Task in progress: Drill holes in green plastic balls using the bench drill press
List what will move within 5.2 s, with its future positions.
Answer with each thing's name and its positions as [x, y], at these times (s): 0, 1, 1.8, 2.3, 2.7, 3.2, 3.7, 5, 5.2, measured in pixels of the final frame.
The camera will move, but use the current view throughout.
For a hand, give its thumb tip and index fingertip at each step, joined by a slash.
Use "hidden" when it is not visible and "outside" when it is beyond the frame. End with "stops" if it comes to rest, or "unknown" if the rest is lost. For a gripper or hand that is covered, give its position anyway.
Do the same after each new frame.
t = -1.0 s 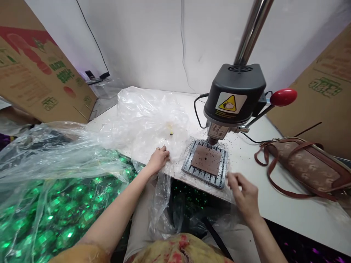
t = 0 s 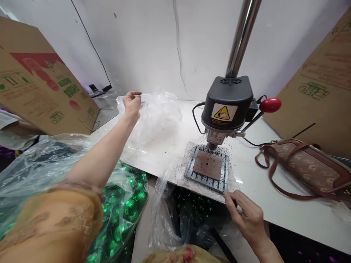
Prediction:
clear plastic catch bag: [184, 216] [197, 218] [200, 214] [203, 215] [204, 216] [208, 218] [208, 224] [183, 217] [187, 220]
left hand: [140, 95]/[140, 91] [171, 216]/[173, 197] [171, 195]/[168, 194] [195, 204]/[190, 202] [207, 199]/[202, 192] [210, 188]/[204, 185] [210, 186]/[202, 181] [193, 208]/[188, 206] [186, 204]/[182, 203]
right hand: [224, 196]/[226, 201] [238, 236]/[237, 229] [236, 219]/[241, 226] [221, 223]/[227, 239] [224, 223]/[228, 242] [225, 233]/[231, 256] [224, 262]/outside outside [210, 206]/[219, 211]

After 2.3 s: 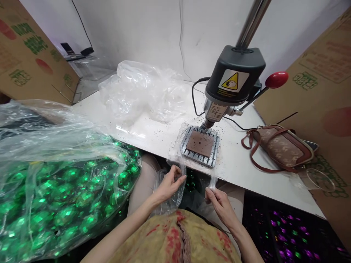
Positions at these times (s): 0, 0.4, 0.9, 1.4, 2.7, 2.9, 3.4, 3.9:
clear plastic catch bag: [189, 186] [191, 186] [194, 186] [194, 191] [173, 200] [176, 199] [176, 196] [169, 197]
left hand: [185, 175]/[181, 174] [196, 172]/[192, 166] [199, 164]/[194, 161] [199, 162]/[192, 159] [184, 178]/[179, 178] [178, 174]/[174, 175] [176, 178]/[174, 178] [164, 187]/[165, 187]
right hand: [207, 189]/[209, 201] [210, 188]/[210, 202] [210, 195]/[212, 211] [207, 214]/[204, 222] [167, 243]/[180, 248] [200, 175]/[206, 180] [201, 161]/[207, 166] [199, 159]/[204, 164]

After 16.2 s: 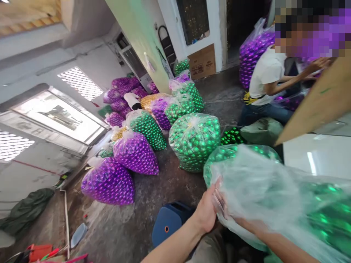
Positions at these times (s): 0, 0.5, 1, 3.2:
large clear bag of green balls: [291, 208] outside outside outside
left hand: [216, 180]/[227, 179] [224, 195]/[230, 190] [227, 201]/[234, 197] [254, 169]/[248, 167]

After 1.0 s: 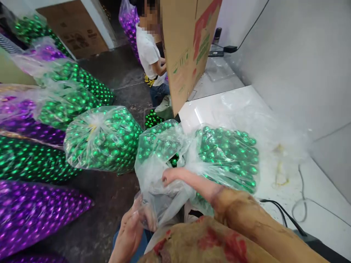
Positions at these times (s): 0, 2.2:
left hand: [140, 212]/[148, 198] [147, 166]/[150, 161]

